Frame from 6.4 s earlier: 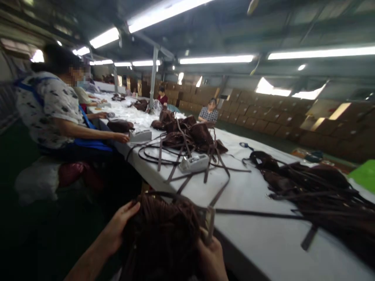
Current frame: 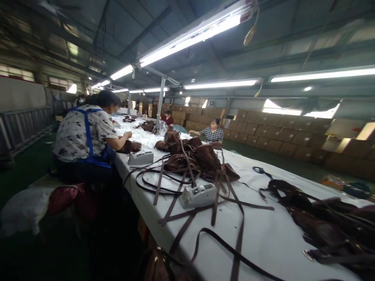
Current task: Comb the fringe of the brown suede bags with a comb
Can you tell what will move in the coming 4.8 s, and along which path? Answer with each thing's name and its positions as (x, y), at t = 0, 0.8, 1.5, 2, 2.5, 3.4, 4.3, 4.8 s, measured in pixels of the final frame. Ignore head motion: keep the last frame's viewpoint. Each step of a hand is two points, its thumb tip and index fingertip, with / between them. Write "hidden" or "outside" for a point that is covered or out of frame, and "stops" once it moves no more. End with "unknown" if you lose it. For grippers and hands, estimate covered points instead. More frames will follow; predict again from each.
brown suede fringed bag: outside outside outside outside outside outside outside (247, 280)

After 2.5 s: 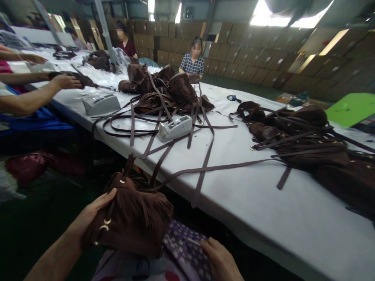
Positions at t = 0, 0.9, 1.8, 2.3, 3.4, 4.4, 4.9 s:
small white comb: (195, 243) (190, 214) (250, 199) (288, 189) (291, 206) hidden hidden
brown suede fringed bag: (134, 219) (145, 231) (197, 186) (216, 170) (224, 173) (236, 166) (271, 161)
left hand: (122, 193)/(128, 190) (134, 203)/(129, 195) unknown
right hand: (204, 245)/(196, 241) (195, 235)/(197, 212) unknown

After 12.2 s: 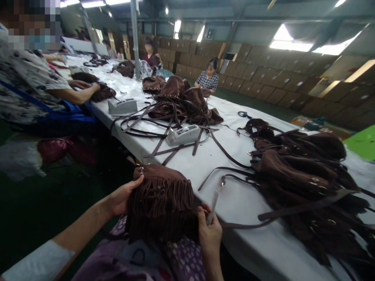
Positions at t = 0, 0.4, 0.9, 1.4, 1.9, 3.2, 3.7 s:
small white comb: (213, 206) (154, 221) (225, 205) (204, 233) (234, 219) (214, 184) (214, 185)
brown suede fringed bag: (161, 203) (170, 203) (164, 216) (159, 231) (191, 205) (231, 183) (227, 183)
left hand: (147, 177)/(158, 184) (159, 176)/(175, 188) (161, 192)/(168, 204) (157, 185)/(168, 194) (170, 184)/(181, 180) (229, 143)/(233, 147) (217, 181)/(222, 178)
right hand: (198, 207)/(200, 205) (169, 223)/(163, 212) (205, 206)/(203, 205) (199, 246)/(193, 230) (236, 230)/(227, 215) (220, 192)/(213, 192) (217, 188)/(212, 187)

